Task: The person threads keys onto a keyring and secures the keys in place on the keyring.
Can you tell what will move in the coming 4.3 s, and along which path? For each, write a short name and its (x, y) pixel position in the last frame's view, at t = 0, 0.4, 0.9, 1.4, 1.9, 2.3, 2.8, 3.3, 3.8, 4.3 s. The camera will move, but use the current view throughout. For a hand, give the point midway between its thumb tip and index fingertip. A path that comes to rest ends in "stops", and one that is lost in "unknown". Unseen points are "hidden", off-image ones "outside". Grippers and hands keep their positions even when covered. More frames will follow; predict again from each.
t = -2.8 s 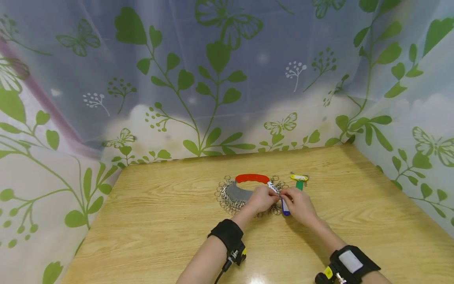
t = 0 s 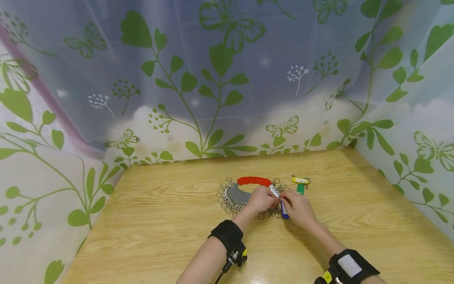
key with blue tag: (284, 210) (284, 209) (283, 208) (284, 206) (284, 207) (283, 207) (286, 208) (292, 217) (291, 227) (286, 225)
right hand: (278, 195) (278, 194) (277, 194) (278, 192) (279, 193) (278, 193) (280, 191) (285, 202) (288, 214) (297, 193)

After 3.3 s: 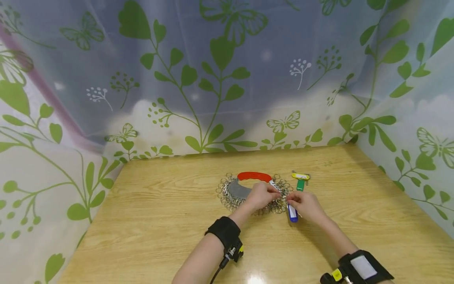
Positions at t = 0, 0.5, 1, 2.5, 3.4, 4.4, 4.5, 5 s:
key with blue tag: (292, 213) (291, 223) (286, 221) stops
left hand: (278, 192) (277, 194) (273, 194) (268, 209) (267, 207) (267, 202) (266, 201) (262, 195)
right hand: (285, 198) (287, 210) (297, 189) (300, 180) (304, 180) (306, 171) (306, 172) (302, 176)

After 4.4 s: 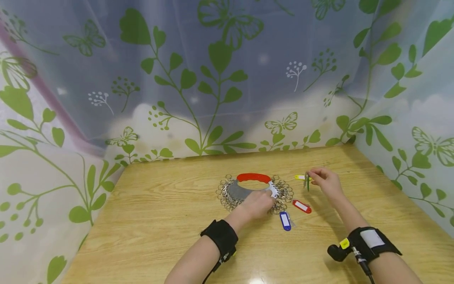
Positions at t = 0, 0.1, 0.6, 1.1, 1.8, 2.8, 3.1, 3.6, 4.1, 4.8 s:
key with green tag: (307, 182) (307, 182) (303, 186) (299, 189) (298, 191) (296, 193) (294, 194) stops
left hand: (266, 202) (266, 201) (261, 196) (263, 195) (266, 196) (263, 195) (261, 195) (263, 192) stops
right hand: (304, 171) (304, 172) (300, 176) (297, 179) (295, 181) (293, 182) (291, 183) stops

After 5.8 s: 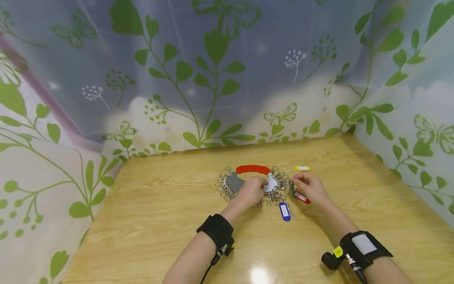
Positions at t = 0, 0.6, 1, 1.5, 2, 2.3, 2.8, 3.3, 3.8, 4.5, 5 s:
key with green tag: (292, 189) (289, 195) (283, 199) (280, 199) (281, 199) (282, 199) (281, 198) (277, 199) (275, 199) stops
right hand: (288, 179) (279, 183) (272, 188) (271, 187) (271, 186) (272, 186) (271, 185) (269, 185) (267, 186) stops

